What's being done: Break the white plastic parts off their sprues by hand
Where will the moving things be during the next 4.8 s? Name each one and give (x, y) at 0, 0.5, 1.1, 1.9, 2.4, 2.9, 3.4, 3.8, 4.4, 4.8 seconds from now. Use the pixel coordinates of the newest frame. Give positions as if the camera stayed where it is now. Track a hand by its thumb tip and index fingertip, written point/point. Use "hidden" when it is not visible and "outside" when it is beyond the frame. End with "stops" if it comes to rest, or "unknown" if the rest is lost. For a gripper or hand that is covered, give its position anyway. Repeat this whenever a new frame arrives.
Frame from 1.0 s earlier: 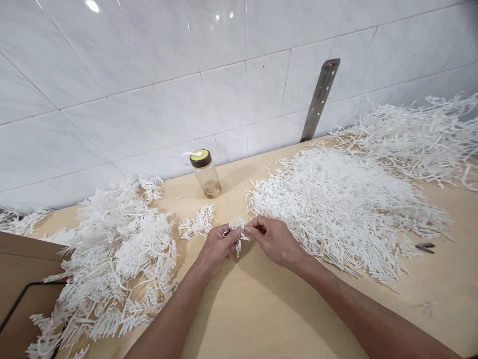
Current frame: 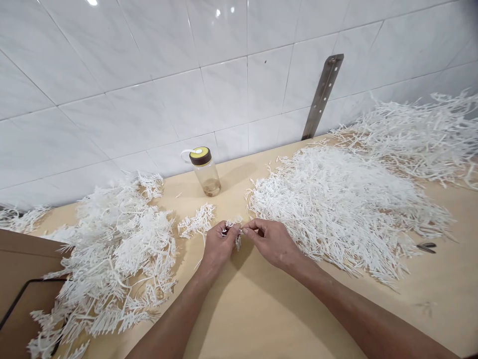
right hand: (245, 229)/(241, 233) (247, 232)/(246, 239) (245, 231)/(244, 236) (272, 209)/(271, 210) (244, 233)/(240, 234) (245, 233)/(246, 240) (244, 236)/(244, 242) (273, 205)/(270, 200) (243, 235)/(242, 240) (243, 237)/(243, 242)

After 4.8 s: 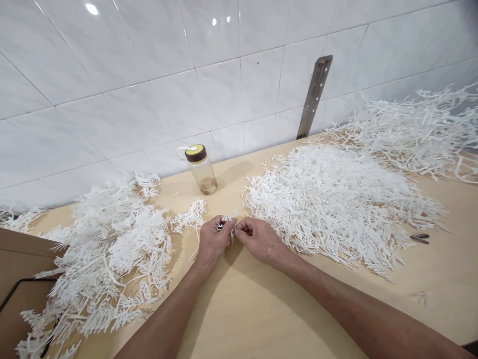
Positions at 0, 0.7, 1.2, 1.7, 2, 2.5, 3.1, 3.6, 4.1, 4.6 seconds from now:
right hand: (238, 232)/(238, 237) (236, 231)/(243, 235) (241, 235)/(243, 238) (243, 240)/(244, 239) (243, 230)/(246, 231) (245, 221)/(242, 224) (241, 232)/(243, 239) (245, 229)/(248, 230) (240, 227)/(239, 230) (240, 227)/(243, 236)

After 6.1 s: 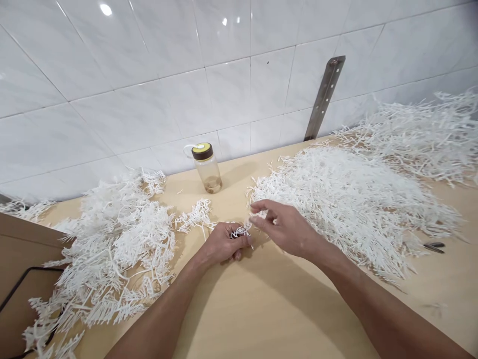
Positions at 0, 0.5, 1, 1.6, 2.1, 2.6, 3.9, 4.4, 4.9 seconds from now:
white branching plastic sprue: (235, 230) (232, 222) (227, 211) (221, 210) (220, 209) (214, 205) (224, 205) stops
left hand: (258, 238)/(247, 249) (243, 221)/(238, 215) (240, 222)/(235, 218) (243, 217)/(241, 230) (242, 218)/(238, 229) (229, 210)/(225, 218) (242, 218)/(237, 230) (243, 220)/(239, 227) (242, 218)/(240, 225)
right hand: (254, 217)/(252, 211) (253, 228)/(254, 229) (251, 216)/(256, 217) (243, 221)/(249, 223) (241, 225)/(248, 229) (238, 248)/(224, 235) (251, 218)/(245, 219) (246, 219)/(244, 225) (245, 218)/(245, 224)

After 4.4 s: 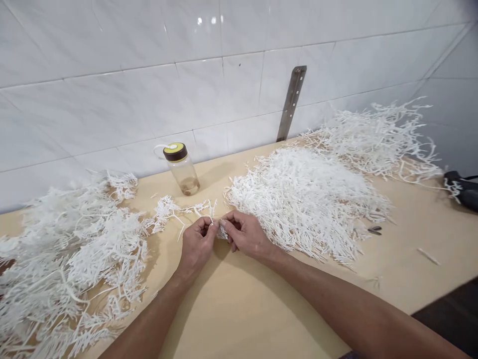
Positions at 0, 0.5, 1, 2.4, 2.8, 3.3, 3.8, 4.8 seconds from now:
left hand: (219, 222)/(216, 230) (219, 220)/(217, 227) (227, 215)/(226, 224) (226, 217)/(221, 230) stops
right hand: (222, 221)/(221, 226) (221, 220)/(222, 226) (227, 214)/(230, 220) (239, 216)/(239, 216) (245, 212)/(241, 208) (233, 224)/(231, 229) (242, 219)/(242, 225) (232, 224)/(231, 232)

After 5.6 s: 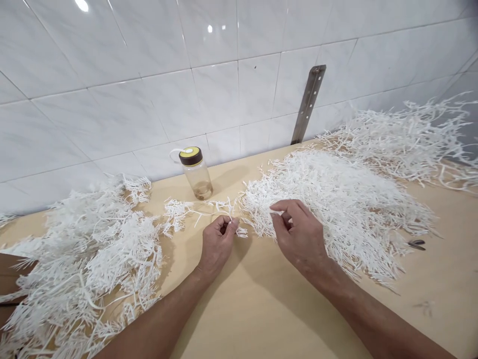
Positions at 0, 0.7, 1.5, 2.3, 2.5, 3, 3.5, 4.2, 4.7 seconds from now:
right hand: (276, 214)/(271, 212) (248, 232)/(250, 244) (247, 239)/(249, 251) (267, 216)/(263, 214) (245, 234)/(248, 246) (245, 238)/(248, 246) stops

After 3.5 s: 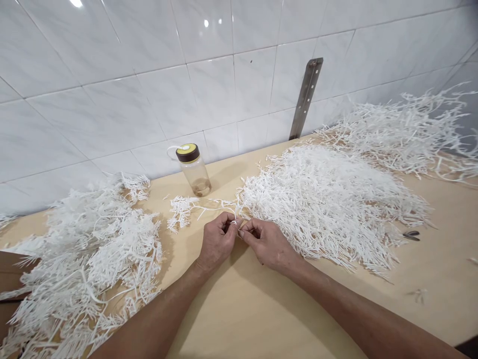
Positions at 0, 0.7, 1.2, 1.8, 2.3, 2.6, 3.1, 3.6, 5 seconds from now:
white branching plastic sprue: (223, 204) (221, 201) (216, 198) (220, 201) (221, 201) (219, 200) (221, 202) (229, 211) (214, 229)
left hand: (240, 219)/(238, 227) (240, 218)/(235, 229) (231, 213)/(228, 223) (237, 215)/(234, 225) (237, 216)/(235, 226) (236, 215)/(231, 225) (240, 218)/(239, 224) (250, 239)/(257, 240) (218, 207)/(222, 208)
right hand: (243, 232)/(244, 239) (242, 233)/(244, 240) (244, 233)/(244, 237) (242, 234)/(242, 241) (244, 231)/(242, 236) (234, 251)/(231, 259) (262, 212)/(257, 213) (253, 219)/(253, 223) (238, 255)/(228, 252)

